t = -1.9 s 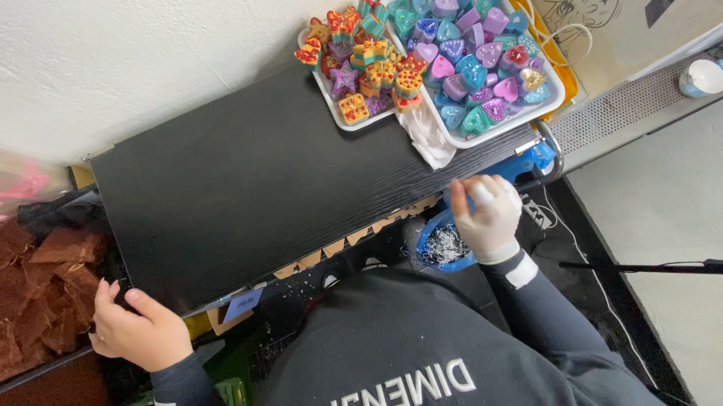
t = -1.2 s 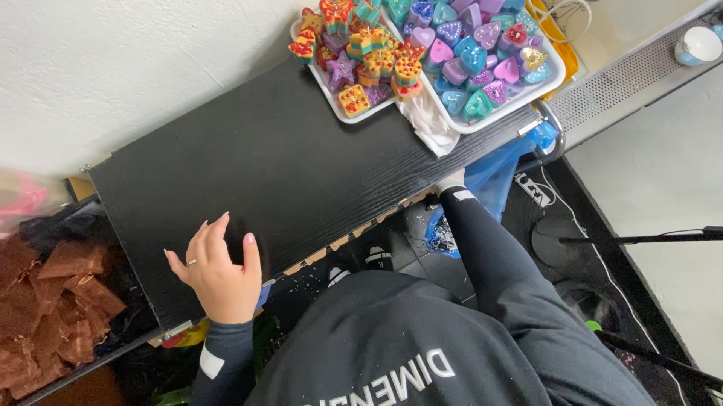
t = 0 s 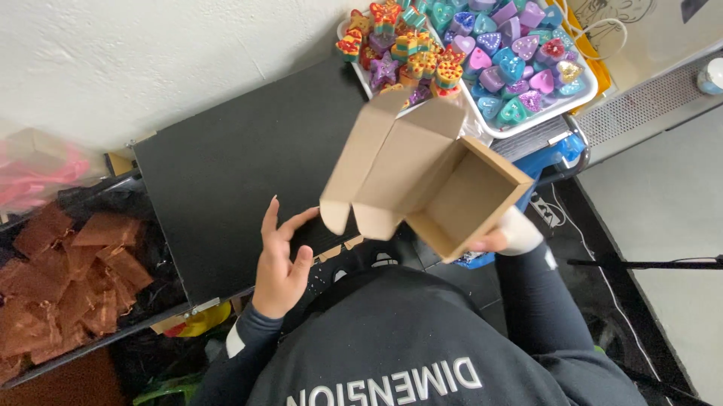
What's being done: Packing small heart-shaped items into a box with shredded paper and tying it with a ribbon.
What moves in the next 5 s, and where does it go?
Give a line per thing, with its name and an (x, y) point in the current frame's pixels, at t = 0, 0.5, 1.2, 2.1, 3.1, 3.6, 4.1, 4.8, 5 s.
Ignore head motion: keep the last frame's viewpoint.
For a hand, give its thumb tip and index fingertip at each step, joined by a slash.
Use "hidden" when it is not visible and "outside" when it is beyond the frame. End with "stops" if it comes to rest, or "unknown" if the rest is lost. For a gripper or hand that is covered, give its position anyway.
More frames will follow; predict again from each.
brown cardboard box: (446, 189) (355, 184) (342, 129) stops
bunch of shredded paper: hidden hidden hidden hidden (478, 228) (485, 216) (463, 222) (460, 223) (476, 210)
left hand: (308, 245)/(277, 200) (339, 215)/(326, 182) (332, 233)/(338, 226) (481, 236)/(486, 222) (467, 245)/(460, 212) (434, 245)/(429, 230) (447, 244)/(439, 220) (442, 240)/(439, 219) (440, 236)/(434, 223)
right hand: (475, 244)/(448, 183) (411, 257)/(385, 208) (442, 262)/(460, 240) (494, 244)/(506, 225) (481, 236)/(478, 227) (501, 223)/(498, 211) (483, 220)/(465, 209) (453, 241)/(452, 207) (476, 213)/(470, 208)

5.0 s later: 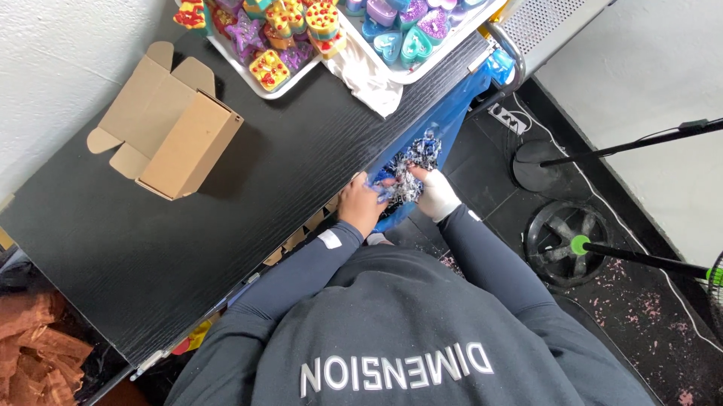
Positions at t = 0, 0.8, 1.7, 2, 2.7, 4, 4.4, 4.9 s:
bunch of shredded paper: (413, 164) (432, 151) (481, 139) (441, 160) (454, 163) (454, 166) (410, 175) (457, 172)
left hand: (386, 199)/(377, 187) (399, 204)/(373, 167) (388, 203)/(380, 198) (404, 205)/(373, 156) (389, 198)/(395, 190) (392, 190)/(375, 168) (393, 190)/(377, 174) (391, 189)/(384, 181)
right hand: (411, 168)/(405, 164) (421, 157)/(417, 150) (459, 139)/(458, 135) (436, 163)/(426, 153) (447, 166)/(434, 164) (445, 169)/(431, 161) (416, 191)/(421, 171) (441, 184)/(430, 161)

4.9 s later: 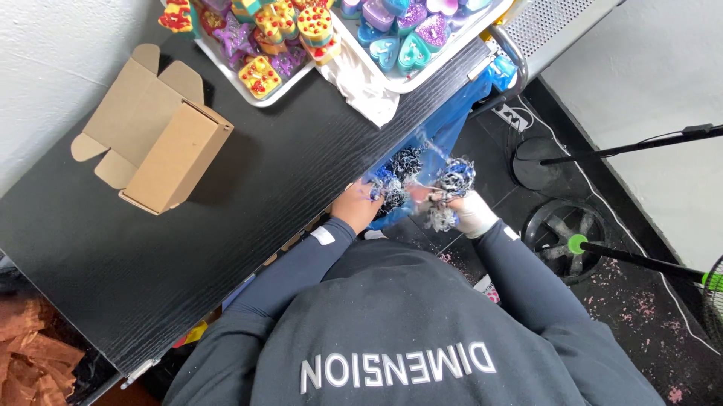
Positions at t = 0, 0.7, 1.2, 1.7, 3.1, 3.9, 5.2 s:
bunch of shredded paper: (451, 186) (443, 184) (438, 183) (366, 226) (234, 270) (165, 303) (180, 278)
left hand: (384, 196)/(377, 187) (364, 196)/(374, 168) (370, 194)/(375, 177) (373, 223)/(379, 178) (240, 238)/(252, 216) (138, 276)/(180, 238) (159, 251)/(200, 230)
right hand: (434, 198)/(423, 173) (382, 181)/(389, 183) (429, 200)/(426, 193) (366, 235)/(360, 214) (231, 289)/(231, 297) (165, 273)/(154, 271) (145, 290)/(136, 259)

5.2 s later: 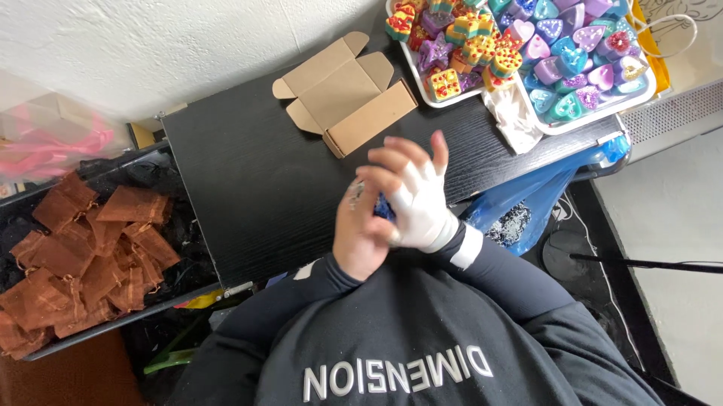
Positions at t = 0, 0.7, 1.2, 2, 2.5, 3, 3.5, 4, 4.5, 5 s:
brown cardboard box: (356, 107) (373, 132) (373, 155) (378, 171) (374, 174) (371, 172) (360, 162) (376, 176) (374, 169) (377, 166)
bunch of shredded paper: (378, 204) (352, 205) (399, 191) (380, 194) (377, 197) (376, 202) (369, 185) (370, 202) (375, 198) (378, 193)
left hand: (365, 177)/(391, 173) (331, 190)/(346, 168) (415, 225)/(420, 163) (386, 247)/(376, 212) (377, 251)/(352, 212) (380, 246)/(358, 212) (370, 253)/(359, 215) (362, 250)/(346, 225) (371, 248)/(348, 203) (374, 246)/(365, 211)
right hand: (362, 201)/(364, 172) (390, 191)/(393, 177) (404, 226)/(420, 204) (399, 237)/(397, 197) (405, 242)/(409, 194) (398, 256)/(396, 213) (393, 250)/(382, 195) (397, 263)/(380, 209) (399, 245)/(396, 207) (403, 239)/(402, 214)

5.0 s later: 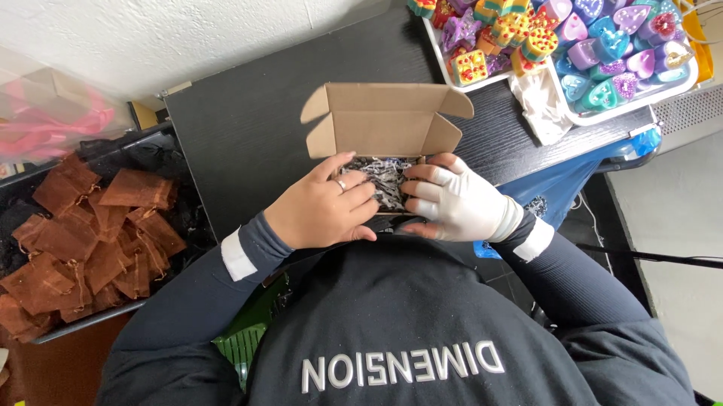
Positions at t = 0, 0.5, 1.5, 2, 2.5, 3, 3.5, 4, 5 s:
brown cardboard box: (384, 155) (383, 158) (376, 152) (375, 140) (383, 138) (383, 137) (389, 135) (381, 125) (381, 125)
bunch of shredded paper: (384, 183) (383, 185) (367, 178) (401, 157) stops
white wiping cloth: (542, 106) (542, 106) (542, 106) (535, 113) (509, 163) (591, 139) hidden hidden (439, 197)
blue heart-shaped piece: (610, 42) (610, 42) (610, 42) (610, 42) (610, 42) (604, 53) (541, 131) (435, 197) (407, 212)
left hand: (379, 237)/(371, 201) (364, 231)/(366, 210) (373, 223)/(370, 205) (386, 203)/(382, 185) (400, 215)/(396, 202) (391, 208)/(386, 196) (405, 209)/(413, 193) (425, 201)/(439, 174) (409, 230)/(392, 163)
right hand: (408, 231)/(409, 205) (393, 230)/(399, 210) (375, 224)/(373, 188) (512, 138)/(534, 121) (513, 158)/(526, 152) (577, 72)/(619, 30) (504, 152)/(545, 115) (435, 248)/(463, 166) (434, 201)/(426, 191)

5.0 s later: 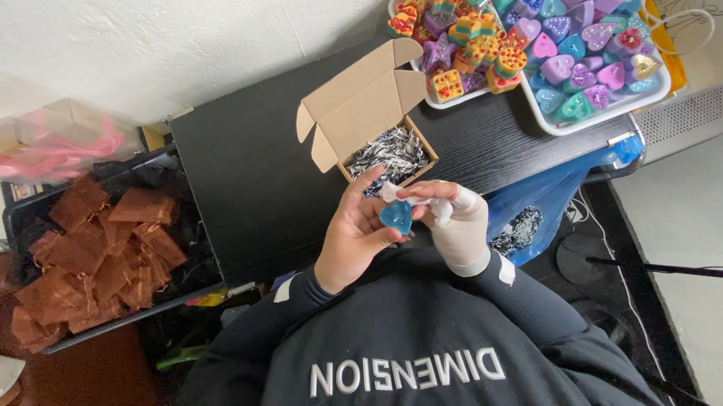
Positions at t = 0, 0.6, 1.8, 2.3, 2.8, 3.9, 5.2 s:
white wiping cloth: (420, 200) (434, 227) (437, 247) (580, 137) (575, 134) (431, 197) (302, 281)
blue heart-shaped piece: (396, 217) (386, 206) (398, 237) (326, 207) stops
teal green heart-shaped piece: (574, 107) (574, 107) (574, 107) (574, 107) (575, 108) (388, 246) (305, 231)
left hand: (398, 234)/(381, 171) (401, 229)/(387, 177) (414, 263)/(407, 214) (342, 218)/(322, 189) (344, 215)/(316, 177) (379, 250)/(391, 203) (310, 247)/(310, 213)
right hand: (423, 206)/(415, 196) (435, 233)/(432, 208) (432, 239)/(400, 227) (551, 115)/(607, 123) (548, 116)/(590, 122) (430, 211)/(438, 174) (335, 285)/(323, 277)

